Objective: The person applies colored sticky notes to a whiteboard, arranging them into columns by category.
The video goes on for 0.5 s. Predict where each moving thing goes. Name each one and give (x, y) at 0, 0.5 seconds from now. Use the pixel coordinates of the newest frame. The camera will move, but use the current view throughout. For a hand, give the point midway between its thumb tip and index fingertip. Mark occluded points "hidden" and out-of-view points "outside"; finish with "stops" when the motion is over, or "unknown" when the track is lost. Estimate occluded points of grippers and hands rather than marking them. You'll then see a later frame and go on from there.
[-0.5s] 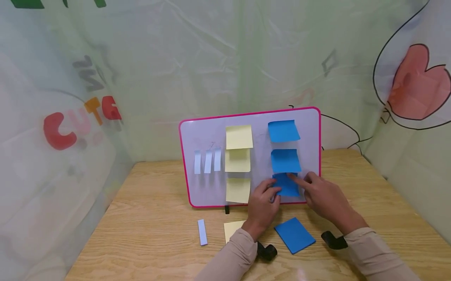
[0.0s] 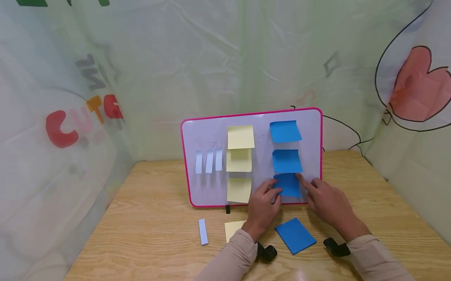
right hand: (311, 186) (301, 185)

